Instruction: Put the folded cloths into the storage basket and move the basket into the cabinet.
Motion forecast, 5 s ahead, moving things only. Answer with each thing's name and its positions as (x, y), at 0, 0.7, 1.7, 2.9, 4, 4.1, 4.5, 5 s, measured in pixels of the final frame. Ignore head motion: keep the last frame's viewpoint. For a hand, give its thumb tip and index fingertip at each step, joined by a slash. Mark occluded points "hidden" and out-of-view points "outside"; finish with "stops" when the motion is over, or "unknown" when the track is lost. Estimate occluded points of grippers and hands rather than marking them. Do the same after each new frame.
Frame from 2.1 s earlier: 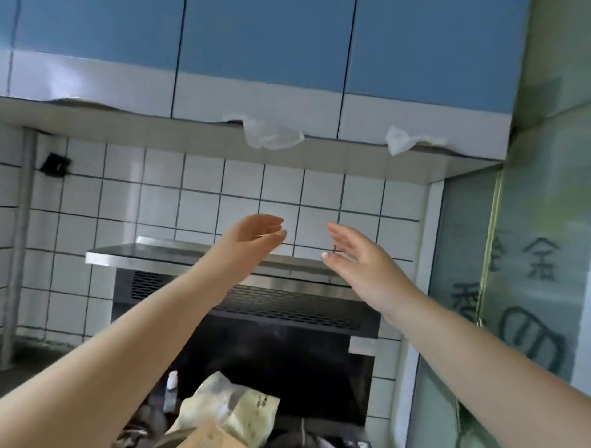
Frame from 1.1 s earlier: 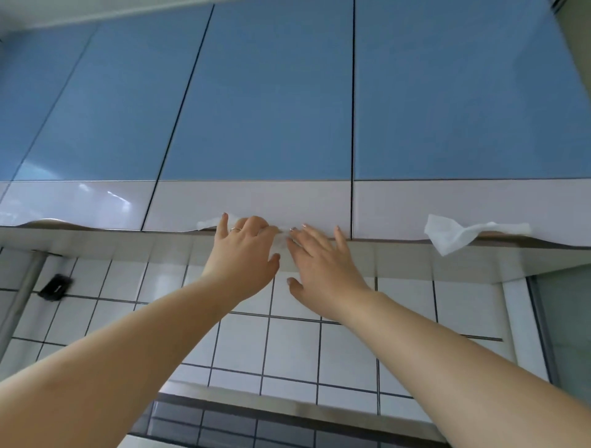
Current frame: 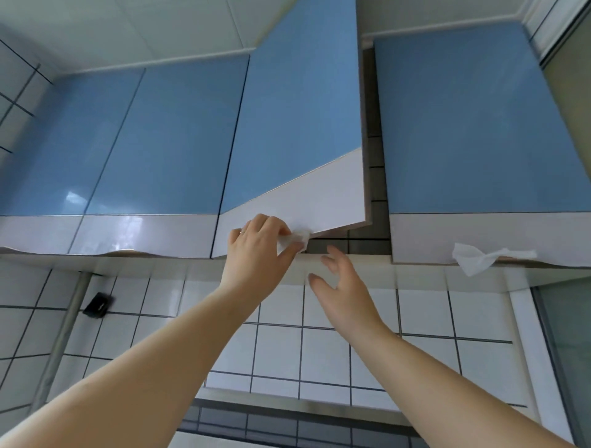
blue and white cabinet door: (297, 125) (147, 89) (125, 115) hidden hidden hidden hidden hidden
left hand: (299, 238)/(286, 230) (151, 211)/(138, 216) (126, 227)/(117, 216) unknown
right hand: (309, 274)/(319, 242) (127, 250)/(149, 205) (114, 265)/(147, 219) unknown

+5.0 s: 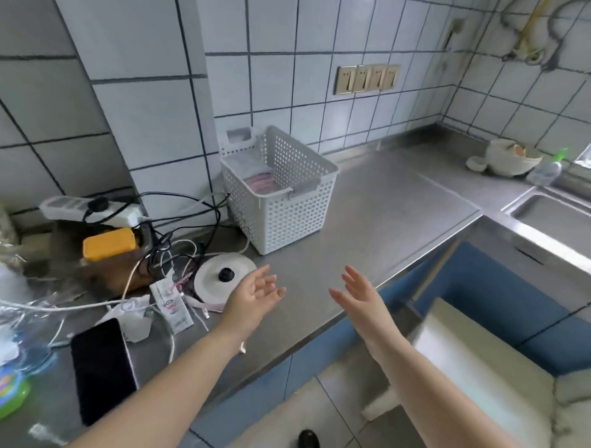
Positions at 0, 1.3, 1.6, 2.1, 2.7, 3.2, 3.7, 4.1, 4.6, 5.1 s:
white perforated basket with folded cloths: (279, 191) (290, 186) (314, 186) (367, 241) outside hidden hidden hidden hidden hidden
left hand: (284, 291)/(270, 266) (288, 222)/(270, 212) (306, 226)/(290, 206) (329, 286)/(326, 248) outside unknown
right hand: (328, 286)/(343, 261) (328, 199)/(323, 195) (352, 209)/(349, 196) (405, 295)/(423, 266) outside unknown

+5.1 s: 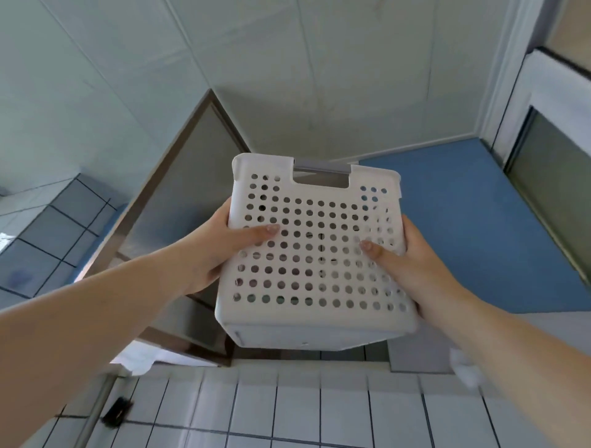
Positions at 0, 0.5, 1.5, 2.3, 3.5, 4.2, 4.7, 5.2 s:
blue and white cabinet door: (180, 208) (180, 208) (180, 208) (180, 208) (180, 208) (236, 227) (310, 229) (309, 246)
white perforated basket with folded cloths: (316, 254) (309, 287) (281, 303) (288, 312) (290, 311) (290, 311) hidden hidden
left hand: (283, 232)/(277, 205) (281, 279)/(276, 255) (287, 346)/(286, 315) (298, 353)/(291, 323) (177, 372)/(157, 359) (180, 369)/(171, 351) (287, 377)/(277, 333) (314, 408)/(313, 361)
right hand: (360, 240)/(372, 211) (337, 282)/(352, 254) (304, 313)/(314, 286) (306, 344)/(307, 324) (258, 399)/(238, 364) (174, 421)/(146, 391) (260, 439)/(234, 396) (322, 424)/(311, 365)

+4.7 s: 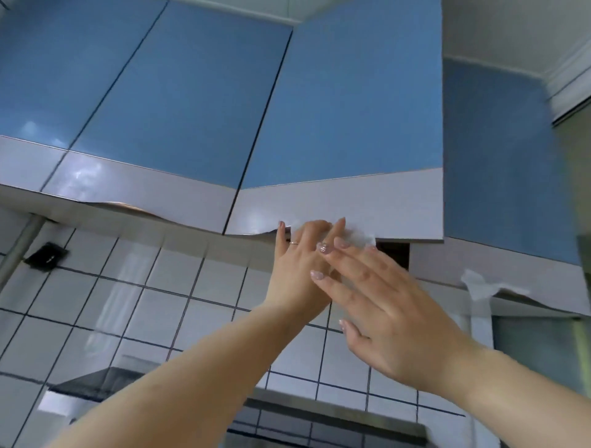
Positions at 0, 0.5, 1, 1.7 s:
blue and white cabinet door: (351, 115) (332, 137) (326, 141) (325, 143)
left hand: (350, 260)/(343, 214) (329, 293)/(340, 252) (328, 288)/(339, 256) (327, 283)/(348, 246)
right hand: (342, 313)/(316, 266) (347, 308)/(350, 255) (346, 312)/(343, 283) (352, 298)/(345, 273)

